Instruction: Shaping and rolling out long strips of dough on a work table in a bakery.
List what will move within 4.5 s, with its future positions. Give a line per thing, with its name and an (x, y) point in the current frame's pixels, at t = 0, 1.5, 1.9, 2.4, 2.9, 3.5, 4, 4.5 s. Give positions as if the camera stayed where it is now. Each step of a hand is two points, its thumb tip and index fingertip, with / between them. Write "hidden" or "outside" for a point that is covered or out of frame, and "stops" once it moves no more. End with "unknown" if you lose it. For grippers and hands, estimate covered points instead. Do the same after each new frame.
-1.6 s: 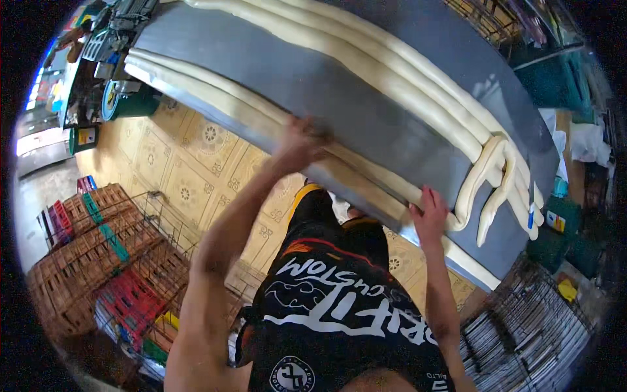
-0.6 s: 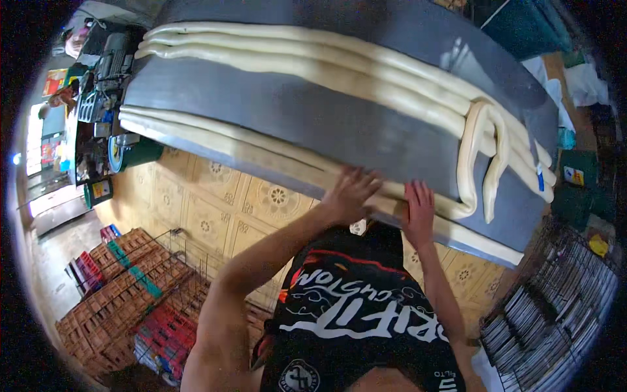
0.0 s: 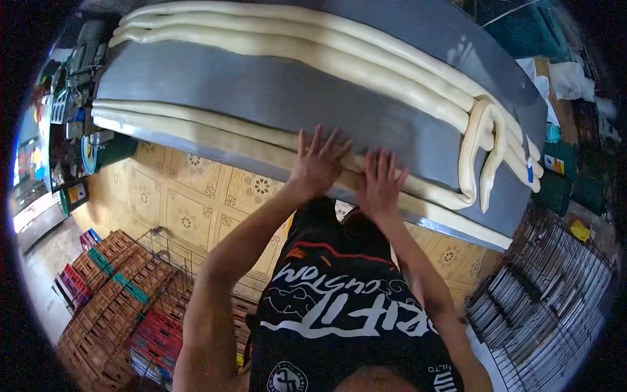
long pale dough rope: (353, 163) (443, 197) (428, 196) (417, 175) (404, 180) (419, 192) (431, 198) (418, 185)
left hand: (345, 170)/(349, 142) (432, 203)/(438, 180) (385, 191)/(388, 175) (413, 173)/(411, 147) (377, 183)/(390, 160) (384, 205)/(391, 186) (424, 206)/(434, 185) (401, 186)/(409, 164)
right hand: (365, 180)/(374, 154) (455, 203)/(459, 178) (478, 221)/(483, 213) (430, 181)/(438, 161) (397, 186)/(407, 166) (429, 216)/(437, 198) (440, 207)/(450, 189) (422, 205)/(436, 185)

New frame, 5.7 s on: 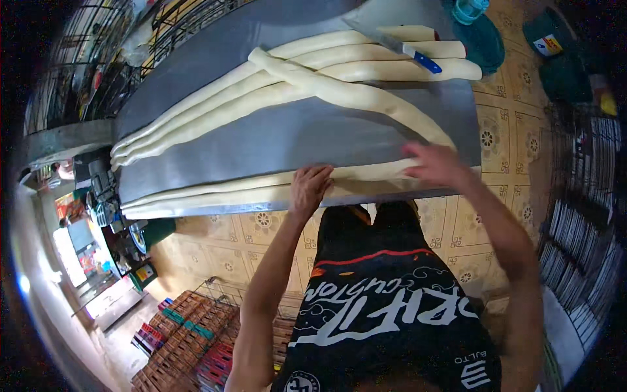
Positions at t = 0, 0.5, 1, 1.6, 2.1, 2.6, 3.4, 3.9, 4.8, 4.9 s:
long pale dough rope: (348, 173) (313, 158) (322, 162) (327, 172) (381, 168) (381, 171) (350, 155) (357, 162) (414, 164) (416, 164)
left hand: (330, 183)/(330, 168) (346, 149)/(328, 125) (321, 166)/(315, 141) (281, 189)/(274, 168) (365, 176)/(362, 157) (370, 179)/(369, 159) (360, 158)/(353, 133) (353, 179)/(348, 151) (429, 182)/(428, 159) (432, 185)/(433, 160)
right hand: (410, 174)/(410, 161) (358, 146)/(354, 124) (334, 166)/(330, 142) (384, 145)/(384, 123) (456, 130)/(458, 111) (461, 172)/(456, 155) (371, 156)/(372, 130) (372, 165)/(375, 139) (477, 175)/(470, 155) (473, 175)/(472, 153)

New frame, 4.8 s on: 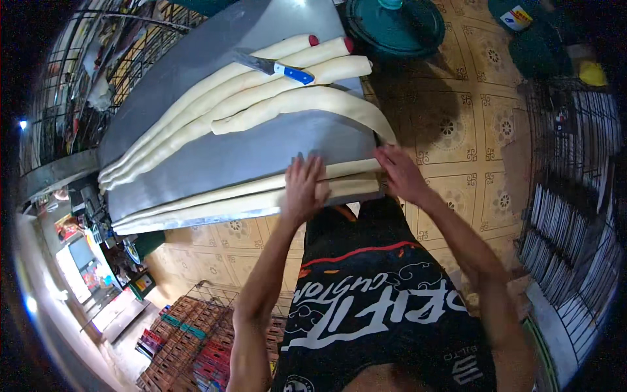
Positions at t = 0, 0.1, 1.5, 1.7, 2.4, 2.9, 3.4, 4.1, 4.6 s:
long pale dough rope: (304, 176) (304, 177) (286, 172) (295, 175) (273, 170) (264, 184) (264, 167) (297, 181) (247, 193)
left hand: (327, 191)/(323, 168) (331, 194)/(327, 169) (286, 180)/(276, 158) (288, 193)/(283, 169) (323, 159)/(308, 134) (257, 195)/(258, 178) (261, 169)/(248, 148) (325, 194)/(324, 173) (294, 201)/(291, 176)
right hand: (384, 177)/(370, 158) (374, 179)/(368, 156) (300, 176)/(296, 151) (321, 186)/(313, 164) (351, 157)/(348, 135) (307, 182)/(300, 166) (272, 160)/(272, 137) (394, 171)/(393, 156) (378, 180)/(373, 159)

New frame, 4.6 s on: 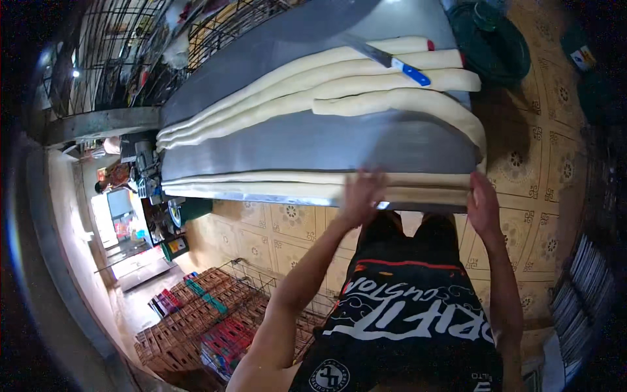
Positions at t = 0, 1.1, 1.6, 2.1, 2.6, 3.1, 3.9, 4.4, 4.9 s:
long pale dough rope: (338, 178) (341, 173) (376, 173) (394, 160) (388, 166) (381, 165) (384, 177) (388, 176) (370, 176)
left hand: (381, 198)/(384, 172) (310, 191)/(313, 169) (396, 189)/(394, 164) (393, 158)/(383, 135) (437, 167)/(434, 139) (433, 170)/(429, 142) (440, 189)/(443, 172) (450, 192)/(453, 169) (457, 205)/(452, 172)
right hand: (470, 196)/(470, 175) (328, 179)/(329, 164) (410, 185)/(411, 163) (435, 157)/(437, 134) (446, 166)/(450, 140) (450, 177)/(452, 152) (479, 192)/(475, 172) (468, 149)/(472, 123) (453, 141)/(456, 115)

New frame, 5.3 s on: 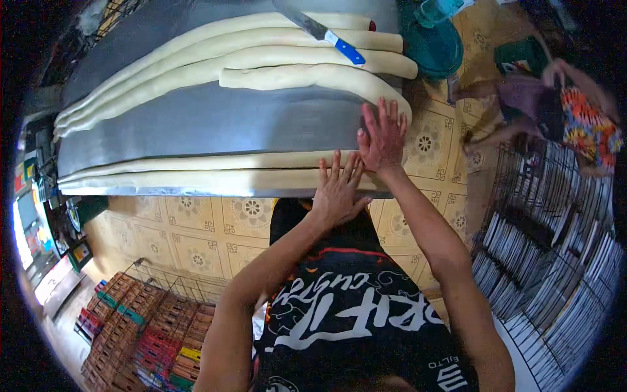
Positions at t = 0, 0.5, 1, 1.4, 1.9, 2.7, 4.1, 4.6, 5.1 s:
long pale dough rope: (269, 160) (243, 164) (224, 164) (216, 165) (192, 160) (176, 163) (145, 163) (136, 161) (126, 166)
right hand: (361, 132)/(369, 106) (334, 138)/(338, 116) (298, 133)/(305, 111) (271, 130)/(277, 108) (245, 140)/(249, 117) (203, 132)/(211, 112) (147, 147)/(148, 129) (131, 144)/(132, 126) (127, 147)/(130, 129)

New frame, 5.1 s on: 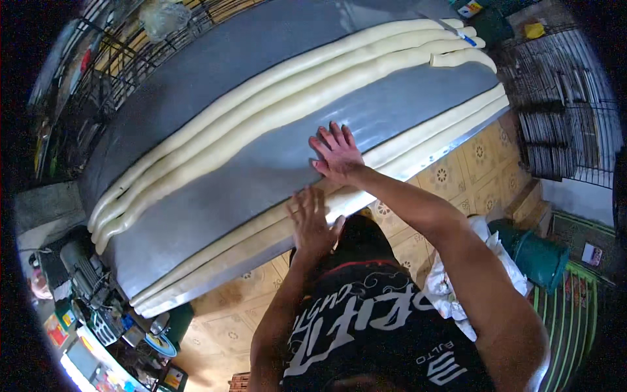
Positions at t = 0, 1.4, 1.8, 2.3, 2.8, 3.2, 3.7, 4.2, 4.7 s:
long pale dough rope: (323, 186) (267, 217) (263, 215) (236, 242) (208, 250) (203, 255) (189, 264) (176, 275) (165, 279)
left hand: (338, 218)/(313, 193) (264, 255)/(244, 232) (251, 263)/(230, 241) (233, 267)/(209, 247) (217, 284)/(196, 262) (205, 288)/(187, 266) (192, 288)/(174, 270) (176, 298)/(161, 280) (168, 303)/(152, 287)
right hand: (313, 162)/(311, 136) (236, 208)/(237, 183) (216, 221)/(214, 199) (196, 232)/(187, 213) (186, 243)/(179, 226) (176, 247)/(169, 232) (160, 259)/(153, 241) (160, 261)/(152, 247) (140, 276)/(132, 262)

